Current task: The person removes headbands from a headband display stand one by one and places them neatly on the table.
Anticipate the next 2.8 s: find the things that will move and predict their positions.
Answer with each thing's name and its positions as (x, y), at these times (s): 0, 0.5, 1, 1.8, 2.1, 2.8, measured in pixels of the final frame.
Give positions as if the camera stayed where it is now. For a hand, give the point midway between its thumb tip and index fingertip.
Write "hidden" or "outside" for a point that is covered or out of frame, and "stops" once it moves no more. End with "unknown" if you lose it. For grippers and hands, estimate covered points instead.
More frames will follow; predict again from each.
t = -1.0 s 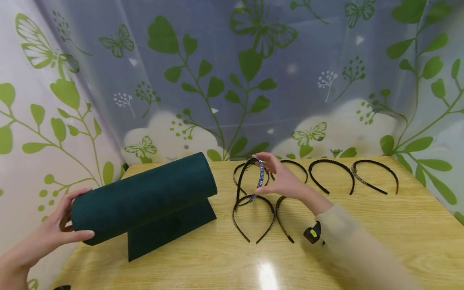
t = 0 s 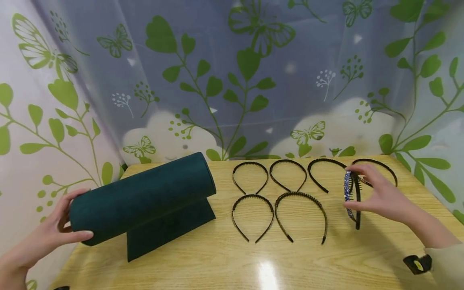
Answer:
black toothed headband with blue rhinestones: (351, 194) (352, 213) (353, 217) (361, 219) (361, 218) (350, 215)
right hand: (338, 184) (337, 200) (334, 208) (363, 200) (368, 207) (367, 215)

